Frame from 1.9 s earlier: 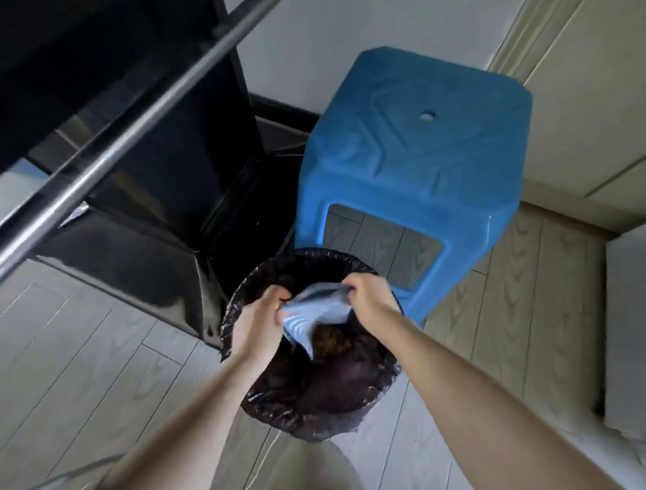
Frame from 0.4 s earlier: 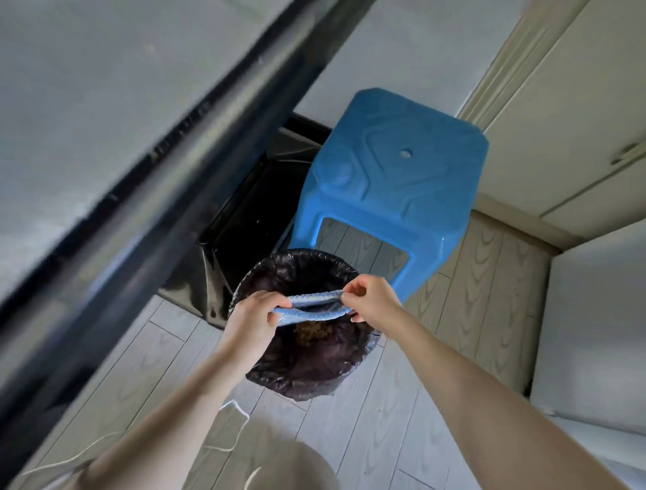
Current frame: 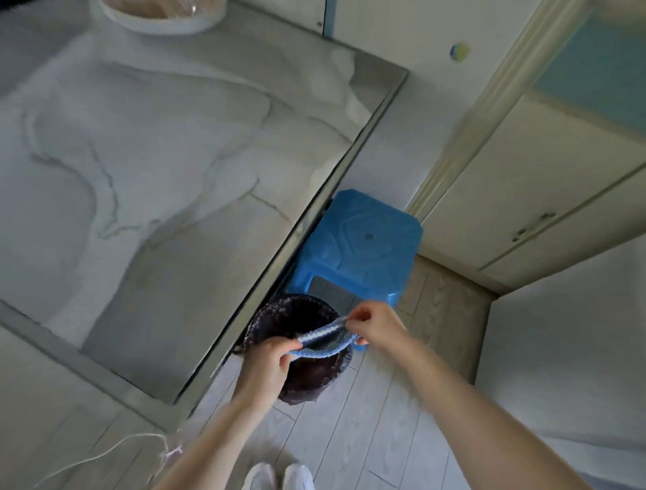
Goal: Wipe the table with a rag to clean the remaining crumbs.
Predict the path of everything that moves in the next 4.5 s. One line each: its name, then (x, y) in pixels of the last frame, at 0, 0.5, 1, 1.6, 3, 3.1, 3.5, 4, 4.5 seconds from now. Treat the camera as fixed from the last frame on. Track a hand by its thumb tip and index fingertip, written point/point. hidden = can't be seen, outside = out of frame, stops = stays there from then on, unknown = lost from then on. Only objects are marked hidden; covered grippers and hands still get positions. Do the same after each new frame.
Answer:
blue and white striped rag: (323, 340) (327, 272) (139, 83) outside outside outside (21, 12) outside outside
left hand: (282, 354)/(296, 343) (255, 248)/(288, 237) outside/(89, 17) outside outside outside outside/(29, 12) outside/(1, 69) outside
right hand: (349, 322)/(347, 323) (390, 261)/(396, 261) (265, 28)/(267, 5) outside outside outside (32, 22)/(24, 21) (15, 89)/(3, 99) outside

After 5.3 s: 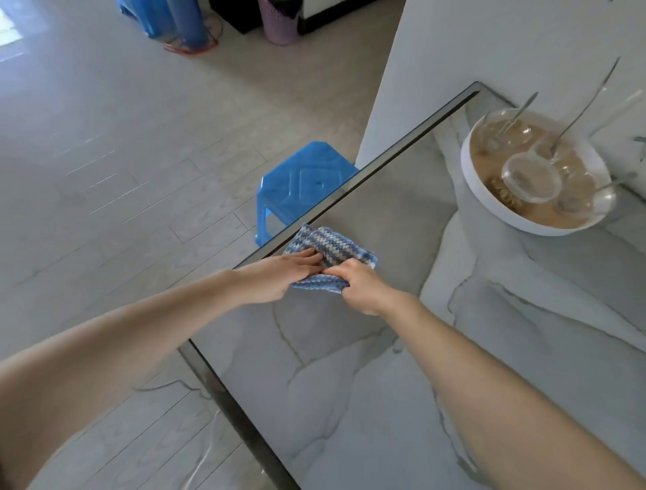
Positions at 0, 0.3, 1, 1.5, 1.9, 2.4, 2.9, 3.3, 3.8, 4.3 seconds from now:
blue and white striped rag: (328, 257) (303, 310) outside outside (548, 267) (520, 250) (577, 265) (580, 376) outside outside
left hand: (289, 275)/(331, 255) (269, 340)/(309, 310) outside outside (518, 250)/(546, 245) (500, 258)/(528, 237) (553, 273)/(584, 263) (548, 376)/(591, 372) outside (638, 346)/outside
right hand: (343, 283)/(319, 272) (319, 336)/(298, 331) outside outside (573, 279)/(549, 262) (541, 276)/(517, 252) (584, 287)/(572, 267) (592, 431)/(567, 405) outside outside

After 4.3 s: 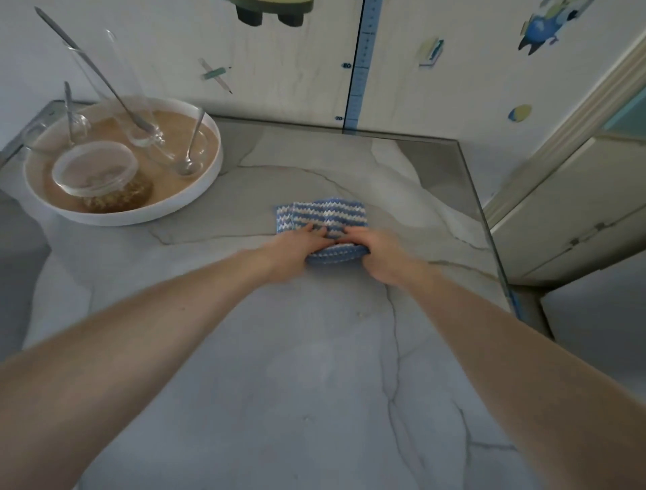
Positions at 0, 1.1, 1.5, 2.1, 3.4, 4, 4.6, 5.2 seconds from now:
blue and white striped rag: (325, 227) (388, 426) (450, 220) (443, 341) (412, 327) outside (260, 370) (266, 457)
left hand: (311, 253)/(339, 231) (381, 450)/(356, 427) (440, 204)/(426, 214) (456, 382)/(432, 363) (397, 330)/(370, 323) outside (236, 398)/(204, 397) outside/(272, 448)
right hand: (365, 253)/(338, 235) (419, 461)/(413, 450) (473, 236)/(462, 232) (470, 361)/(451, 345) (432, 336)/(415, 311) outside (291, 373)/(277, 345) (298, 449)/(292, 442)

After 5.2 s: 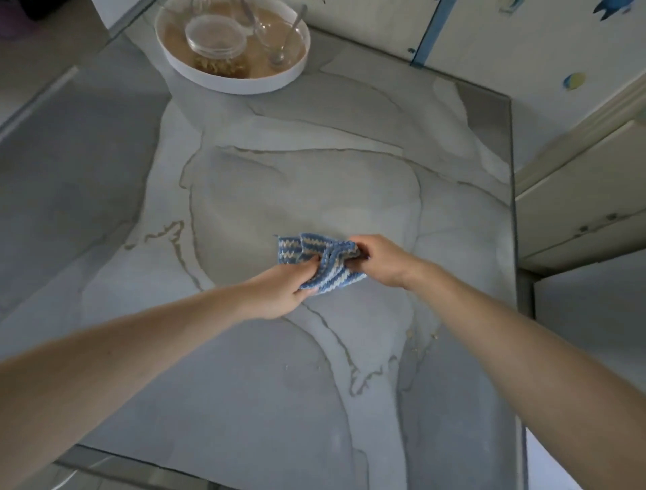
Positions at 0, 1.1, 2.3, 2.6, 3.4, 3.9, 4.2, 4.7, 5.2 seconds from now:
blue and white striped rag: (323, 261) (94, 182) (319, 336) (388, 331) (136, 345) (198, 427) (271, 437) (348, 384) (450, 333)
left hand: (319, 281)/(327, 257) (96, 193)/(52, 208) (351, 366)/(353, 319) (388, 344)/(384, 339) (147, 380)/(162, 331) (227, 467)/(215, 408) (305, 463)/(279, 422) (381, 405)/(360, 359) (441, 339)/(442, 331)
right hand: (344, 262)/(340, 259) (119, 187)/(102, 181) (352, 343)/(348, 337) (411, 327)/(409, 324) (172, 361)/(165, 349) (243, 441)/(233, 434) (316, 434)/(304, 431) (385, 376)/(371, 371) (460, 319)/(460, 328)

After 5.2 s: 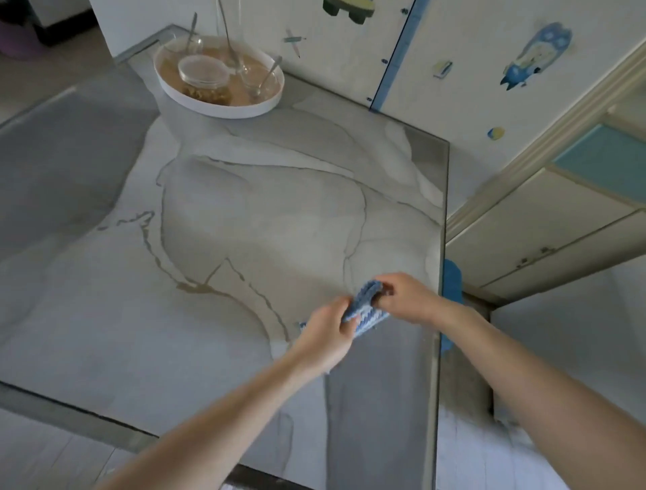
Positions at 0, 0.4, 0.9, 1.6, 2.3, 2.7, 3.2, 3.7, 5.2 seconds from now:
blue and white striped rag: (363, 310) (336, 275) (409, 324) (390, 316) (463, 341) (489, 329) (398, 332) (383, 391) (441, 302)
left hand: (353, 313)/(357, 309) (342, 287)/(342, 279) (422, 332)/(431, 339) (400, 326)/(392, 322) (476, 343)/(471, 337) (494, 321)/(496, 326) (401, 331)/(387, 330) (412, 413)/(398, 385) (438, 294)/(430, 288)
right hand: (373, 300)/(371, 306) (364, 280)/(349, 279) (432, 325)/(430, 332) (411, 323)/(394, 319) (479, 340)/(467, 341) (499, 323)/(486, 322) (411, 331)/(402, 332) (406, 386)/(402, 393) (449, 307)/(441, 306)

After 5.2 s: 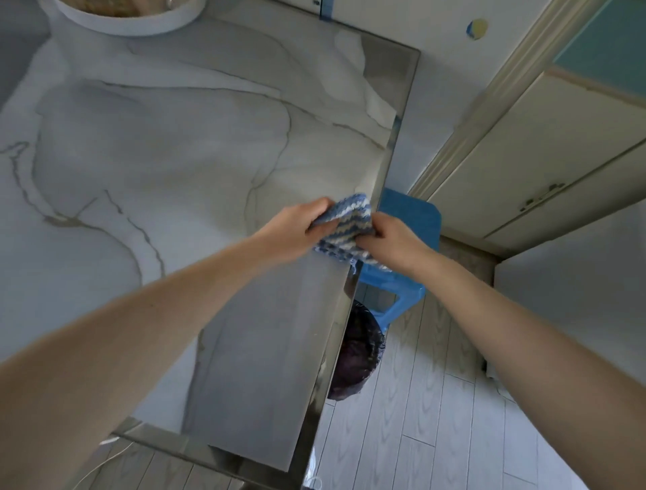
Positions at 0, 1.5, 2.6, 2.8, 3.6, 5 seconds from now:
blue and white striped rag: (346, 230) (256, 279) (372, 337) (369, 329) (331, 339) (333, 326)
left hand: (336, 218)/(333, 214) (244, 281)/(244, 282) (367, 348)/(371, 351) (359, 337)/(355, 333) (317, 332)/(315, 326) (310, 330)/(309, 333)
right hand: (356, 236)/(349, 236) (270, 282)/(272, 280) (376, 335)/(393, 334) (378, 330)/(389, 334) (348, 321)/(342, 319) (350, 324)/(358, 331)

